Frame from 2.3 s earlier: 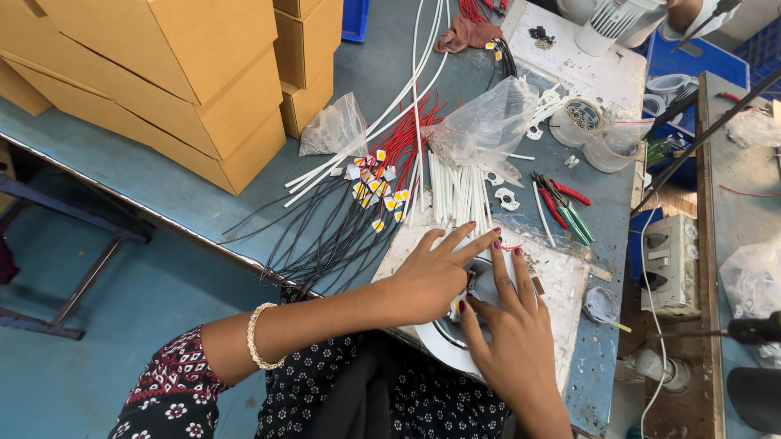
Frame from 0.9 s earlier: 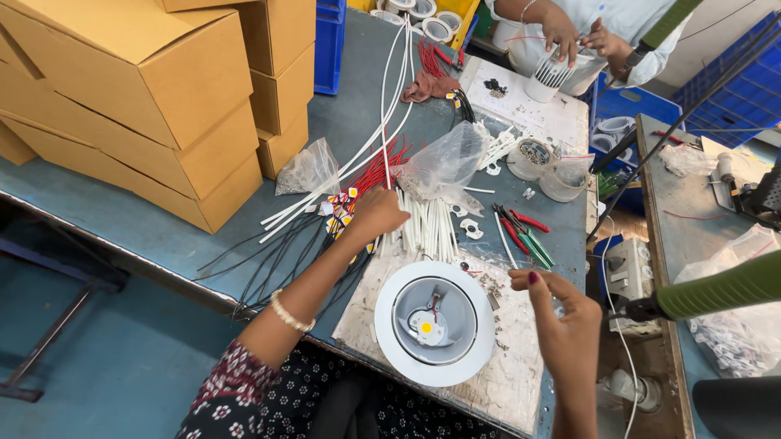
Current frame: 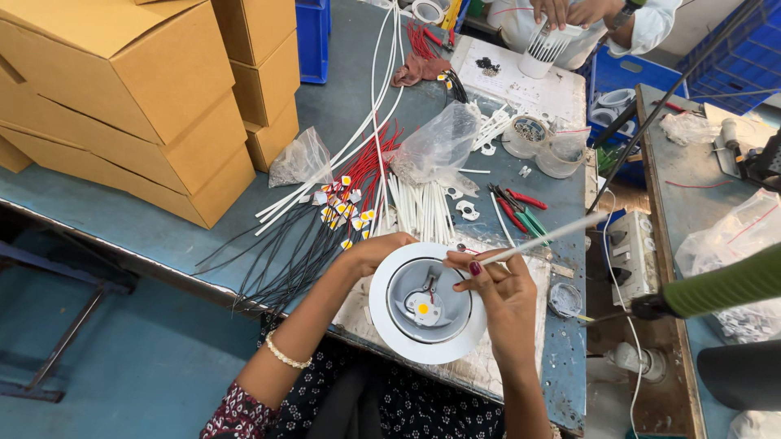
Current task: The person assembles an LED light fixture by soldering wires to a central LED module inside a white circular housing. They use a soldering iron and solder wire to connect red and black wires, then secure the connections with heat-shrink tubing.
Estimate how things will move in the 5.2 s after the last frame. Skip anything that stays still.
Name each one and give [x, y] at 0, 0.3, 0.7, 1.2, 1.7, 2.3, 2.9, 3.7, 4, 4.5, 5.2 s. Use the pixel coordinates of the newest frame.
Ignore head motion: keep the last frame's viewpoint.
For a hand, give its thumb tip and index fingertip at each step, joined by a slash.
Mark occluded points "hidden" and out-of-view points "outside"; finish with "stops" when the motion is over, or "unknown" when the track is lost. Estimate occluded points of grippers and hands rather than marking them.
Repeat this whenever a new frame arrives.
white sleeve tube: [537, 240] [589, 213] [594, 167] [587, 157] [584, 162] [556, 174] [546, 182] [454, 214] [472, 222] [468, 225] [465, 224]
left hand: [426, 260]/[434, 265] [447, 235]/[457, 235] [464, 215]/[472, 215] [469, 216]/[477, 216] [472, 219]/[479, 217] [475, 223]/[480, 218] [470, 227]/[479, 220] [433, 261]/[427, 215] [412, 266]/[422, 242] [412, 273]/[423, 245] [390, 297]/[409, 287]
right hand: [476, 264]/[474, 256] [511, 235]/[512, 223] [518, 187]/[523, 173] [515, 190]/[518, 177] [515, 191]/[520, 185] [495, 206]/[495, 202] [490, 214]/[488, 211] [453, 253]/[441, 251] [451, 258]/[444, 257] [454, 263]/[444, 258] [451, 263]/[439, 254]

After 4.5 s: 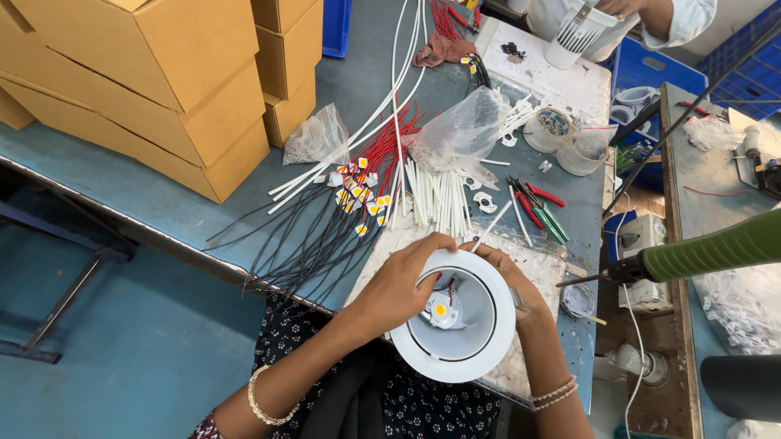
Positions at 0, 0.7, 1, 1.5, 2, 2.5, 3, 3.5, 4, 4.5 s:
white sleeve tube: [492, 226] [487, 222] [489, 218] [486, 217] [495, 218] [495, 223] [471, 223] [491, 228] [507, 224] [498, 226]
left hand: [437, 276]/[451, 248] [411, 298]/[430, 288] [412, 297]/[431, 292] [415, 297]/[437, 289] [434, 294]/[438, 292] [435, 299]/[438, 293] [427, 298]/[435, 294] [428, 300]/[437, 294] [423, 305]/[430, 297] [422, 306]/[431, 300]
right hand: [474, 264]/[463, 258] [472, 264]/[459, 253] [462, 271]/[458, 265] [475, 264]/[462, 253] [497, 267]/[484, 262] [489, 268]/[476, 262] [475, 268]/[463, 261] [499, 267]/[485, 264] [476, 273]/[474, 268] [488, 273]/[475, 264]

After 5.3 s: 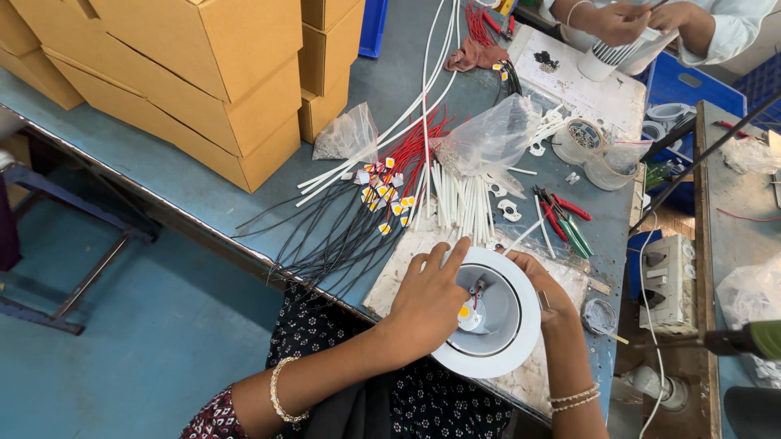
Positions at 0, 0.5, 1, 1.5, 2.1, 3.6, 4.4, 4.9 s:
white sleeve tube: [524, 237] [507, 233] [501, 227] [501, 227] [501, 227] [496, 229] [494, 232] [493, 236]
left hand: [446, 310]/[450, 307] [445, 311]/[455, 304] [446, 310]/[452, 303] [450, 309]/[446, 299] [450, 307]/[437, 307] [448, 239]/[458, 244] [450, 244]/[460, 249] [472, 247]/[481, 242]
right hand: [502, 270]/[494, 257] [501, 280]/[487, 264] [518, 264]/[502, 261] [485, 320]/[479, 298] [478, 312]/[477, 298] [506, 218]/[510, 212] [516, 221]/[514, 215] [507, 239]/[506, 229]

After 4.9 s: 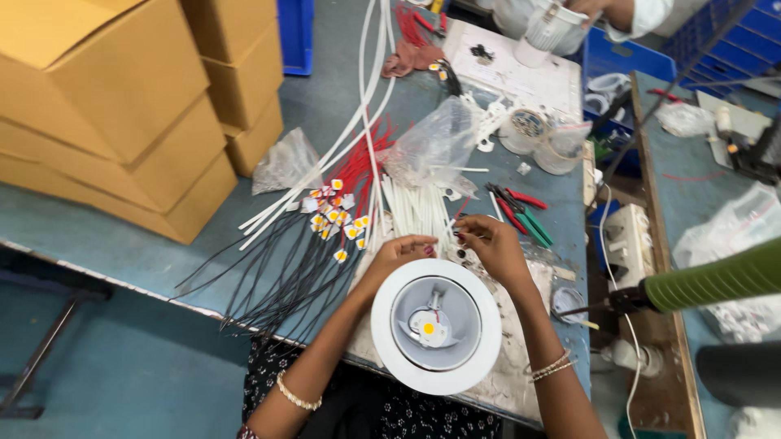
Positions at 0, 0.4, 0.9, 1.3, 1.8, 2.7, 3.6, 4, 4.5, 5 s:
left hand: [427, 253]/[437, 245] [443, 252]/[450, 251] [354, 231]/[354, 228] outside [511, 356]/[512, 363] [492, 351]/[499, 357] [508, 367]/[507, 379] [495, 351]/[504, 344] [496, 354]/[507, 349] [497, 360]/[507, 350]
right hand: [463, 236]/[461, 227] [462, 252]/[468, 245] [502, 264]/[500, 256] [491, 269]/[494, 265] [508, 279]/[509, 272] [522, 322]/[524, 313] [519, 360]/[516, 351] [523, 324]/[517, 314] [507, 292]/[507, 284] [526, 350]/[522, 343]

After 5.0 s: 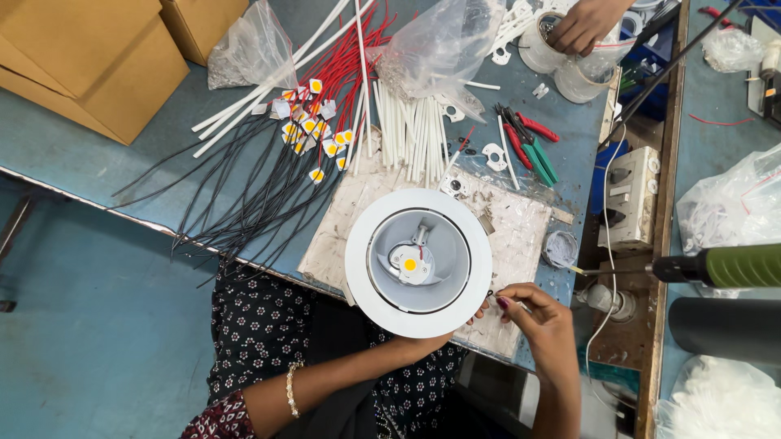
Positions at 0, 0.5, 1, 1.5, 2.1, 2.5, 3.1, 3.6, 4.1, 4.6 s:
green electric screwdriver: [726, 266] [726, 266] [726, 266] [726, 266] [726, 266] [683, 361] [631, 218] [619, 205] [614, 198] [616, 169]
small metal screw: [492, 293] [486, 304] [477, 350] [438, 406] [410, 244] stops
left hand: [470, 309]/[483, 300] [472, 312]/[485, 304] [473, 361]/[471, 347] [427, 418]/[418, 400] [402, 241]/[402, 234] [398, 234]/[402, 230] [400, 235]/[405, 229] [401, 232]/[404, 229] [401, 235]/[403, 231] [403, 239]/[402, 234]
right hand: [503, 303]/[500, 295] [500, 307]/[497, 297] [492, 353]/[488, 349] [490, 390]/[484, 372] [710, 340]/[698, 312] [722, 335]/[687, 301] [735, 327]/[624, 214] [717, 305]/[593, 197] [697, 294]/[584, 189] [712, 286]/[567, 171]

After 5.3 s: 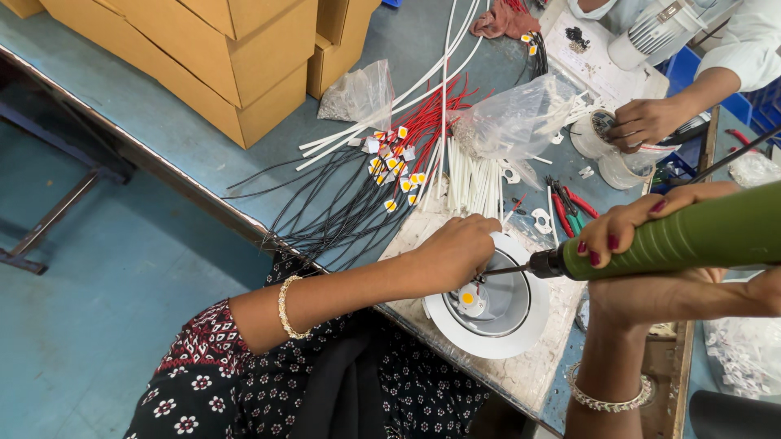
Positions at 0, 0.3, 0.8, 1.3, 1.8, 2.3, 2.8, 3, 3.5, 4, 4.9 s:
green electric screwdriver: [668, 243] [659, 245] [648, 236] [641, 230] [637, 231] [639, 230] [635, 228] [631, 228] [616, 219] [617, 209] [641, 227]
left hand: [474, 267]/[475, 264] [477, 265]/[475, 265] [476, 263]/[473, 263] [461, 272]/[467, 266] [459, 284]/[462, 273] [462, 284]/[466, 274] [461, 283]/[465, 272] [462, 282]/[466, 271] [466, 281]/[467, 271] [469, 281]/[465, 273] [470, 272]/[466, 269]
right hand: outside/[657, 226] outside/[646, 227] [769, 304]/[639, 226] [742, 286]/[629, 219] [770, 276]/[630, 207] [764, 297]/[637, 222] [757, 278]/[627, 217] [742, 278]/[624, 213] [722, 269]/[611, 206] [723, 247]/[603, 206] [748, 268]/[633, 209]

